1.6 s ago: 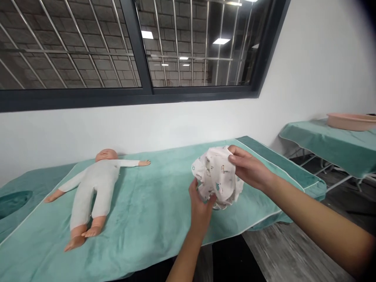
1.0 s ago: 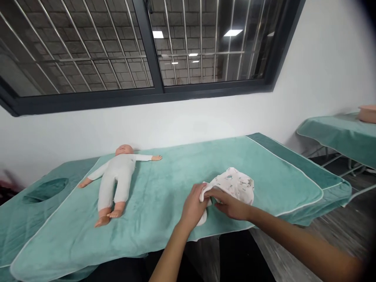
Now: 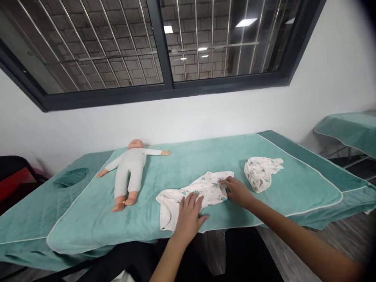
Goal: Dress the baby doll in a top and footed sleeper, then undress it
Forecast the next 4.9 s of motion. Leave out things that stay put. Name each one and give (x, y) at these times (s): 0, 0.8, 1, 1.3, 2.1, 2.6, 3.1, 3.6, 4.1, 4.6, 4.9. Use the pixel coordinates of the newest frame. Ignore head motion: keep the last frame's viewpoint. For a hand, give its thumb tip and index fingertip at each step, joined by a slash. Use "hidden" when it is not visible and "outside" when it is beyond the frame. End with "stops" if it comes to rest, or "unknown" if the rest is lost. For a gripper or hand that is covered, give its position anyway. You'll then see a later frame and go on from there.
white printed baby top: (191, 196) (193, 211) (185, 193) (187, 199) (213, 188) (207, 198) (197, 174) (200, 173) (200, 171) (198, 168) (195, 170)
left hand: (200, 211)/(201, 198) (163, 136)/(169, 150) (161, 143)/(168, 152) (152, 167)/(127, 148) (167, 170)/(175, 163) (166, 174)/(165, 171) (175, 157)/(175, 156) (199, 166)/(201, 161) (194, 163)/(193, 156) (192, 159)/(191, 153) (191, 157)/(190, 152)
right hand: (227, 191)/(221, 185) (205, 172)/(204, 177) (201, 193)/(199, 197) (200, 174)/(194, 167) (245, 159)/(238, 156) (240, 168)/(236, 170) (217, 154)/(217, 154) (220, 154)/(222, 157) (224, 148)/(225, 151) (205, 157)/(204, 157) (195, 164)/(197, 159)

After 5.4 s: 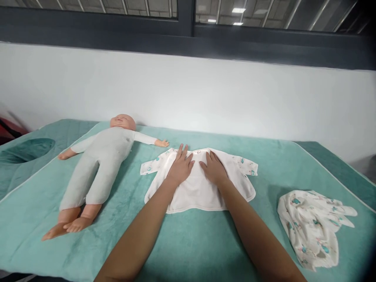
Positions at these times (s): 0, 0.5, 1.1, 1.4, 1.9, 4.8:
white printed baby top: (198, 182) (200, 177) (202, 185) (199, 190) (203, 182) (184, 179)
baby doll: (105, 155) (105, 155) (105, 155) (105, 155) (105, 155) (216, 195)
left hand: (194, 162)/(195, 154) (188, 194)/(191, 183) (157, 212)/(166, 206) (143, 216)/(154, 212) (140, 169)/(137, 164) (181, 190)/(181, 182)
right hand: (201, 162)/(207, 152) (200, 196)/(201, 180) (246, 211)/(240, 209) (249, 217)/(239, 216) (176, 183)/(180, 170) unknown

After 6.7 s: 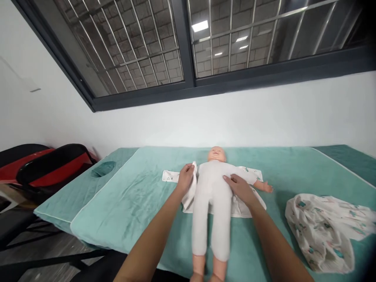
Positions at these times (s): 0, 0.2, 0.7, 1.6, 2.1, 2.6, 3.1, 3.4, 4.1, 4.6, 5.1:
white printed baby top: (226, 192) (226, 197) (222, 189) (225, 190) (226, 185) (229, 184) (212, 185) (212, 186) (201, 188) (198, 185) (196, 184)
baby doll: (213, 190) (204, 189) (208, 190) (199, 186) (195, 187) (197, 191) (199, 196) stops
left hand: (195, 163)/(196, 165) (201, 156)/(201, 159) (206, 172)/(206, 169) (225, 164)/(228, 161) (219, 167)/(224, 168) unknown
right hand: (224, 176)/(231, 185) (216, 180)/(222, 183) (218, 172)/(218, 172) (236, 172)/(238, 174) (251, 158)/(249, 164) (240, 177)/(231, 162) (224, 187)/(215, 181) (218, 190)/(211, 185) (203, 166)/(206, 166) (205, 159)/(206, 164) (200, 155)/(199, 159)

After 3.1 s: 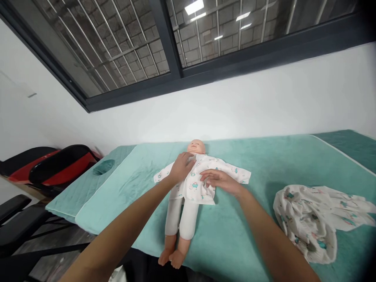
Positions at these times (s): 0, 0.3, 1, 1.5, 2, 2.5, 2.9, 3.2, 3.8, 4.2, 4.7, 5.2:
white printed baby top: (199, 180) (198, 181) (190, 183) (187, 181) stops
left hand: (194, 161)/(194, 156) (195, 177)/(194, 165) (188, 154)/(191, 155) (183, 153)/(186, 153) (182, 154)/(186, 153) (182, 154)/(186, 154) (182, 154)/(184, 156) (183, 154)/(184, 157) (183, 155)/(187, 156) (184, 155)/(186, 156) stops
right hand: (207, 182)/(200, 176) (202, 185)/(197, 180) (191, 161)/(195, 162) (194, 154)/(195, 160) (188, 151)/(188, 154) (189, 157)/(188, 155) (187, 157)/(184, 156) (187, 160)/(183, 157) (186, 156)/(188, 157) stops

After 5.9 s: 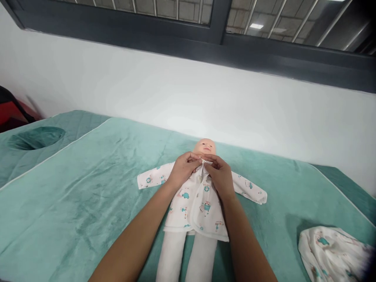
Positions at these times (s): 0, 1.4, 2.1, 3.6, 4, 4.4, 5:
left hand: (203, 160)/(200, 162) (203, 162)/(200, 156) (203, 162)/(201, 158) (198, 172)/(198, 173) (203, 181)/(204, 182) (204, 178)/(203, 177) (204, 177)/(200, 175)
right hand: (206, 164)/(204, 157) (203, 165)/(203, 160) (203, 165)/(204, 163) (197, 178)/(207, 183) (207, 181)/(213, 189) (207, 172)/(209, 182) (206, 172)/(208, 186)

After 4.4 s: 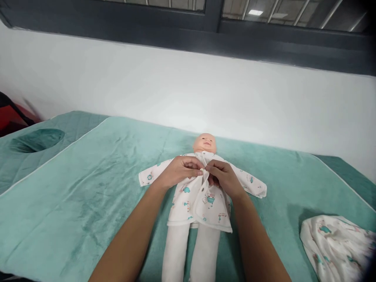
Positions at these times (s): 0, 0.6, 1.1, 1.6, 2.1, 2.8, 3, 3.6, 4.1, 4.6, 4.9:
left hand: (204, 173)/(203, 172) (204, 171)/(200, 169) (204, 170)/(200, 169) (202, 172)/(198, 170) (202, 171)/(198, 167) (201, 171)/(198, 166) (200, 171)/(198, 166) (200, 163)/(200, 160) (203, 156)/(207, 153) (201, 159)/(203, 151) (201, 158)/(201, 150)
right hand: (206, 167)/(209, 176) (206, 166)/(208, 180) (204, 172)/(205, 169) (200, 173)/(205, 169) (202, 175)/(206, 169) (202, 171)/(206, 169) (201, 172)/(206, 169) (203, 170)/(205, 168) (210, 160)/(207, 157) (209, 161)/(206, 155) (209, 161)/(206, 158)

